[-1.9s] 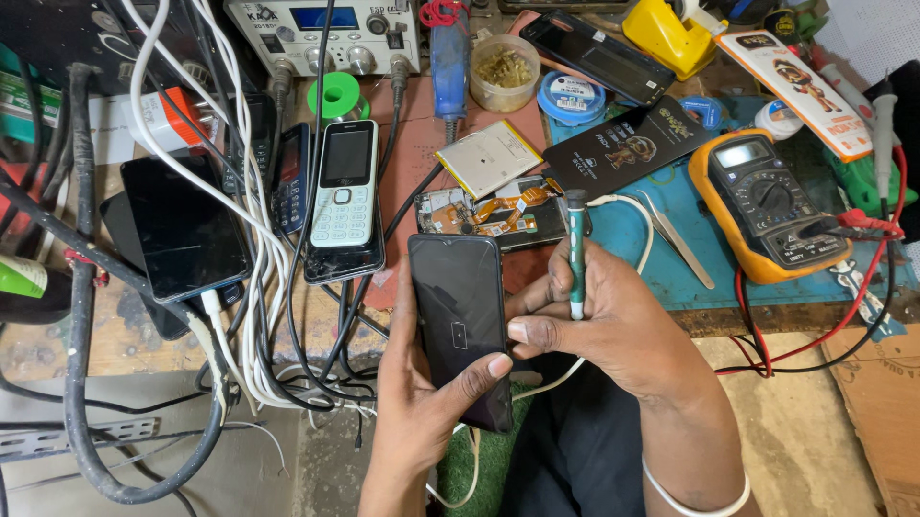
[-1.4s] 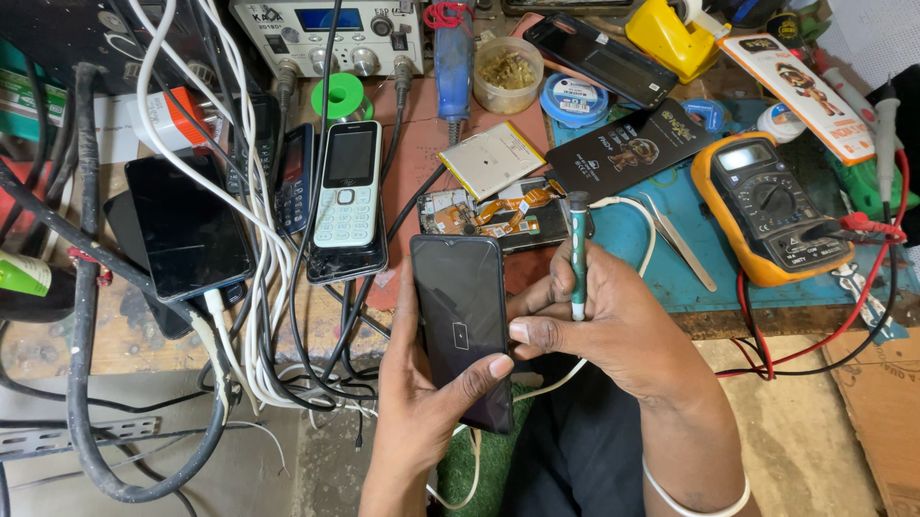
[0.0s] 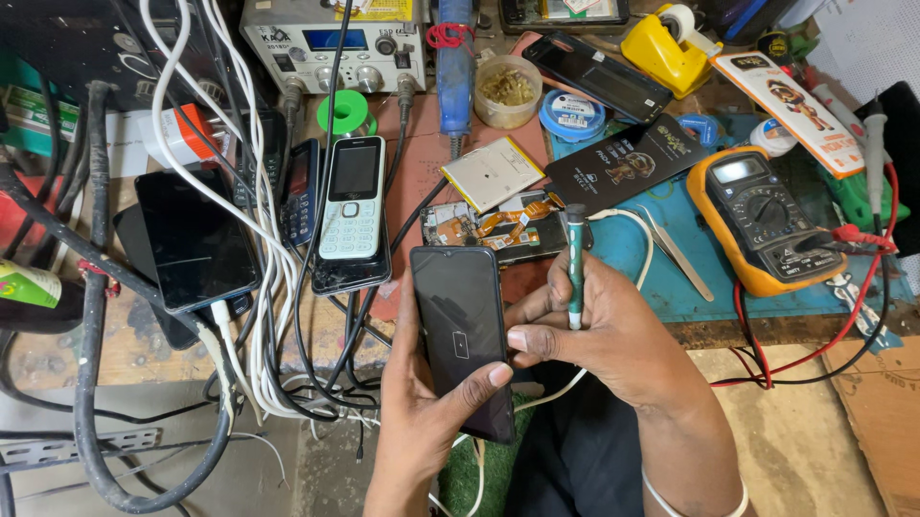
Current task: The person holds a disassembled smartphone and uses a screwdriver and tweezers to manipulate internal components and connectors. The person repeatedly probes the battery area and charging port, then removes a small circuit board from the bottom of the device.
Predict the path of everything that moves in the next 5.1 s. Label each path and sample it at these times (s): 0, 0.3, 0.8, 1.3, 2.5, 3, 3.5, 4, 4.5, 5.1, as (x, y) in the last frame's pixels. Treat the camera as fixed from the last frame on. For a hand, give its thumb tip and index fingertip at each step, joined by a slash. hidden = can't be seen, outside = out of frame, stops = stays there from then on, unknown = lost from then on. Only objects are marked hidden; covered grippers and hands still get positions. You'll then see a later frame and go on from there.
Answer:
black smartphone with exposed battery: (461, 339) (442, 346) (406, 343) (420, 340) (413, 342) (416, 340) stops
green precision screwdriver: (575, 270) (652, 237) (862, 222) (734, 265) (708, 251) (711, 242) (712, 228) (713, 228) (700, 227) (699, 225)
white charging cable: (571, 383) (575, 379) (586, 364) (592, 355) stops
left hand: (505, 368)/(418, 268) (465, 382)/(412, 282) (355, 347)/(420, 277) (374, 345)/(435, 275) (363, 343)/(422, 276) (367, 341)/(425, 275) (370, 342)/(431, 276) stops
right hand: (521, 336)/(555, 300) (608, 269)/(622, 268) (804, 229)/(836, 205) (719, 265)/(729, 251) (704, 268)/(703, 243) (701, 261)/(708, 234) (702, 260)/(706, 230) (701, 257)/(705, 232) (703, 258)/(702, 240) (698, 255)/(702, 241)

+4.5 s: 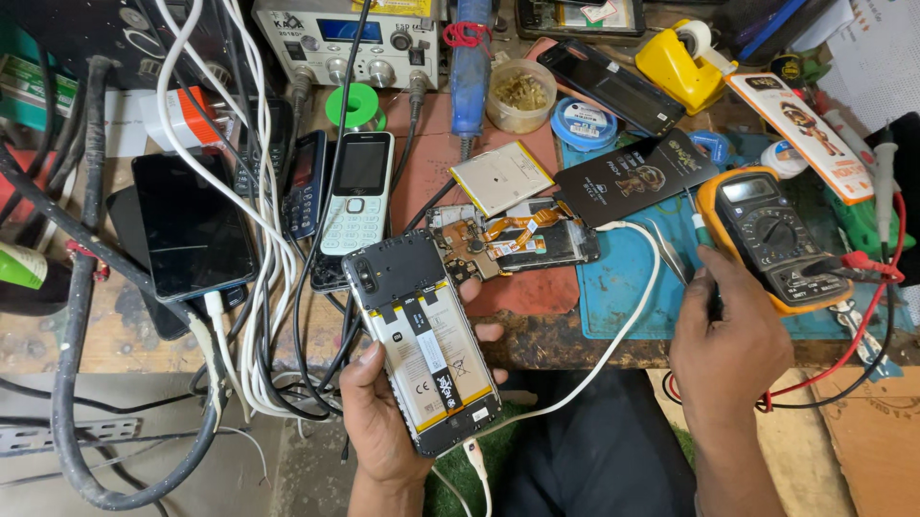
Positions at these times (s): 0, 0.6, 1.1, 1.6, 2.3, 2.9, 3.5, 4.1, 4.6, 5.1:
green precision screwdriver: (704, 244) (703, 242) (699, 245) (698, 244) (704, 245) (759, 217) (814, 190) (818, 203) (716, 252) (625, 376)
left hand: (371, 340)/(437, 275) (372, 340)/(433, 275) (371, 340)/(433, 275) (371, 340)/(433, 275) (371, 340)/(434, 277) (366, 339)/(426, 275) (367, 339)/(425, 276) (366, 336)/(428, 275) (355, 338)/(423, 274) (349, 332)/(423, 271)
right hand: (706, 275)/(705, 257) (700, 272)/(705, 258) (695, 272)/(706, 257) (695, 274)/(707, 258) (716, 278)/(733, 262) (885, 244)/(900, 243) (760, 237)/(818, 221) (766, 236)/(822, 224) (737, 306)/(750, 275) (637, 394)/(755, 350)

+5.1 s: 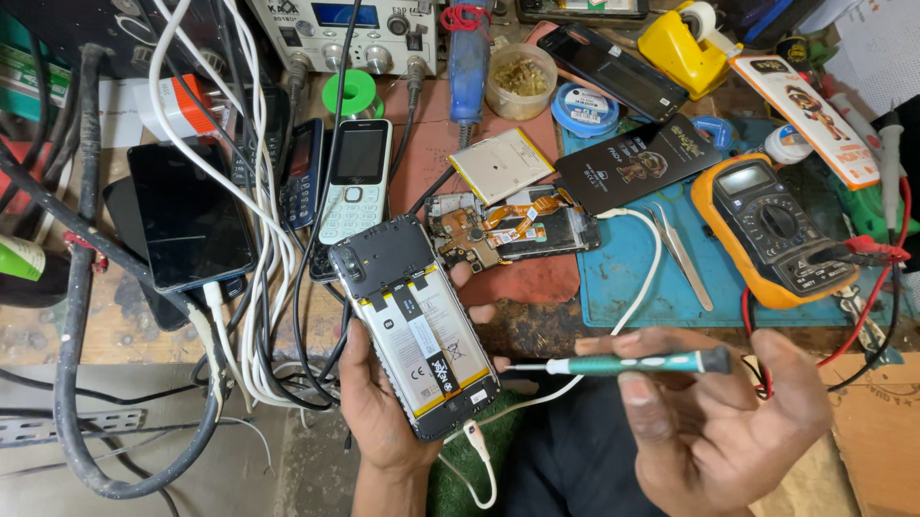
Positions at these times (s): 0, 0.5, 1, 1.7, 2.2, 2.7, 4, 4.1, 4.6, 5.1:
black smartphone with exposed battery: (414, 327) (415, 328) (413, 327) (411, 329) (410, 330) (412, 328) (379, 324) stops
green precision screwdriver: (625, 365) (560, 387) (545, 399) (535, 405) (533, 403) (533, 386) (516, 334) (515, 326) (514, 333) (521, 327)
left hand: (349, 323)/(422, 261) (352, 322)/(423, 261) (353, 322)/(424, 262) (350, 323)/(418, 260) (349, 323)/(416, 257) (348, 321)/(417, 258) (341, 350)/(413, 286) stops
right hand: (637, 382)/(757, 337) (570, 408)/(646, 380) (517, 414)/(615, 413) (510, 411)/(583, 412) (511, 414)/(578, 416) (517, 405)/(597, 378) (502, 357)/(570, 289) (503, 357)/(568, 288) (506, 360)/(567, 295) (506, 357)/(581, 279)

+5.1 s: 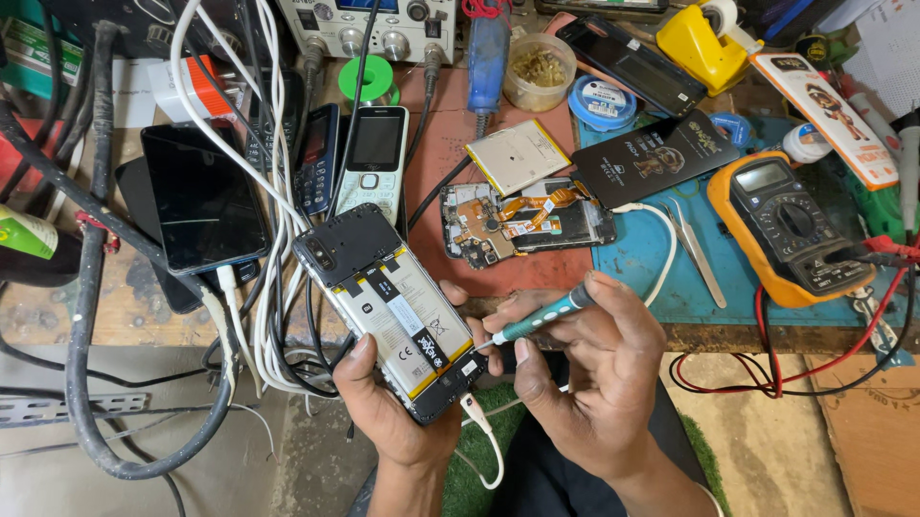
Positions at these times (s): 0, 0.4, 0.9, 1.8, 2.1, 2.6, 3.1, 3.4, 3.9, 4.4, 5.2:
black smartphone with exposed battery: (390, 313) (390, 313) (393, 312) (404, 312) (407, 310) (408, 310) (381, 324) (381, 328) (397, 311) (396, 310) (389, 314)
green precision screwdriver: (535, 319) (665, 218) (722, 13) (727, 18) (731, 19) (725, 154) (527, 433) (549, 476) (611, 332) (566, 338) (551, 328)
white charging cable: (651, 299) (651, 299) (651, 299) (651, 299) (651, 299) (651, 299) (600, 361) (599, 363) (589, 375) stops
left hand: (354, 338)/(427, 278) (357, 336)/(422, 271) (359, 335)/(421, 269) (360, 332)/(431, 270) (360, 330)/(431, 268) (363, 331)/(436, 269) (389, 355)/(417, 271) (374, 360)/(410, 274) (399, 344)/(446, 278) (408, 347)/(457, 284) (404, 347)/(446, 284)
right hand: (518, 349)/(598, 272) (646, 243)/(790, 170) (725, 7)/outside (726, 14)/outside (733, 16)/outside (718, 206)/(717, 178) (483, 441)/(501, 392) (509, 445)/(531, 404) (586, 359)/(705, 313) (550, 363)/(624, 335) (537, 354)/(611, 306)

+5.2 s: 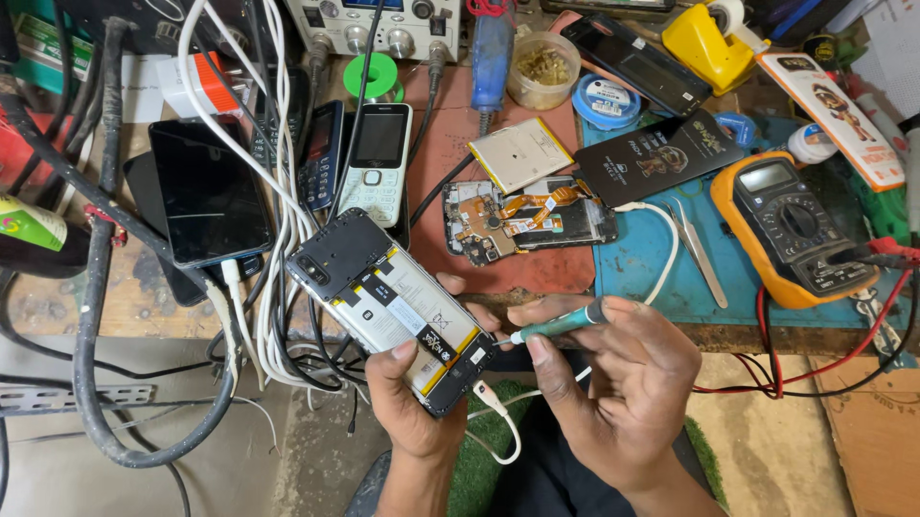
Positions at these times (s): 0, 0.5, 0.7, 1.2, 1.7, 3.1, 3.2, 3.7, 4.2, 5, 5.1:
green precision screwdriver: (551, 326) (540, 325) (542, 321) (546, 321) (544, 318) (560, 302) (568, 297) (775, 25) (738, 28) (541, 328) (536, 332)
left hand: (405, 342)/(447, 281) (388, 345)/(414, 271) (390, 346)/(413, 270) (394, 345)/(419, 272) (397, 344)/(424, 270) (398, 344)/(427, 272) (397, 344)/(424, 271) (400, 341)/(422, 267) (402, 340)/(424, 267) (409, 341)/(454, 278) (410, 343)/(457, 281)
right hand: (537, 352)/(610, 305) (515, 353)/(604, 304) (518, 354)/(601, 297) (532, 350)/(602, 290) (534, 341)/(608, 286) (536, 330)/(626, 258) (545, 323)/(643, 256) (790, 8)/outside outside (524, 357)/(598, 287) (521, 362)/(592, 295)

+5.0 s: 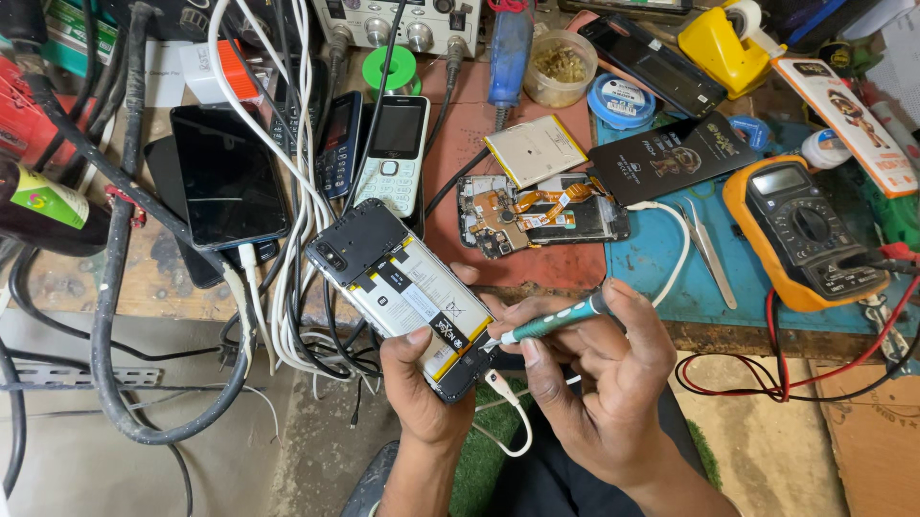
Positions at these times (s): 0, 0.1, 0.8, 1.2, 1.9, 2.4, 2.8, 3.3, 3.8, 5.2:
green precision screwdriver: (551, 322) (546, 326) (529, 337) (527, 332) (527, 316) (525, 319) (523, 318) (525, 314) (702, 194) (815, 5)
left hand: (419, 331)/(464, 271) (420, 333)/(467, 275) (415, 333)/(446, 270) (413, 332)/(456, 273) (415, 334)/(451, 272) (416, 334)/(453, 272) (415, 334)/(447, 271) (415, 336)/(451, 273) (416, 333)/(447, 268) (423, 332)/(459, 270)
right hand: (532, 351)/(610, 282) (529, 356)/(604, 289) (514, 364)/(569, 310) (518, 362)/(570, 294) (520, 351)/(565, 276) (516, 347)/(567, 273) (512, 350)/(566, 274) (508, 351)/(569, 262) (675, 216)/(786, 148) (797, 28)/outside

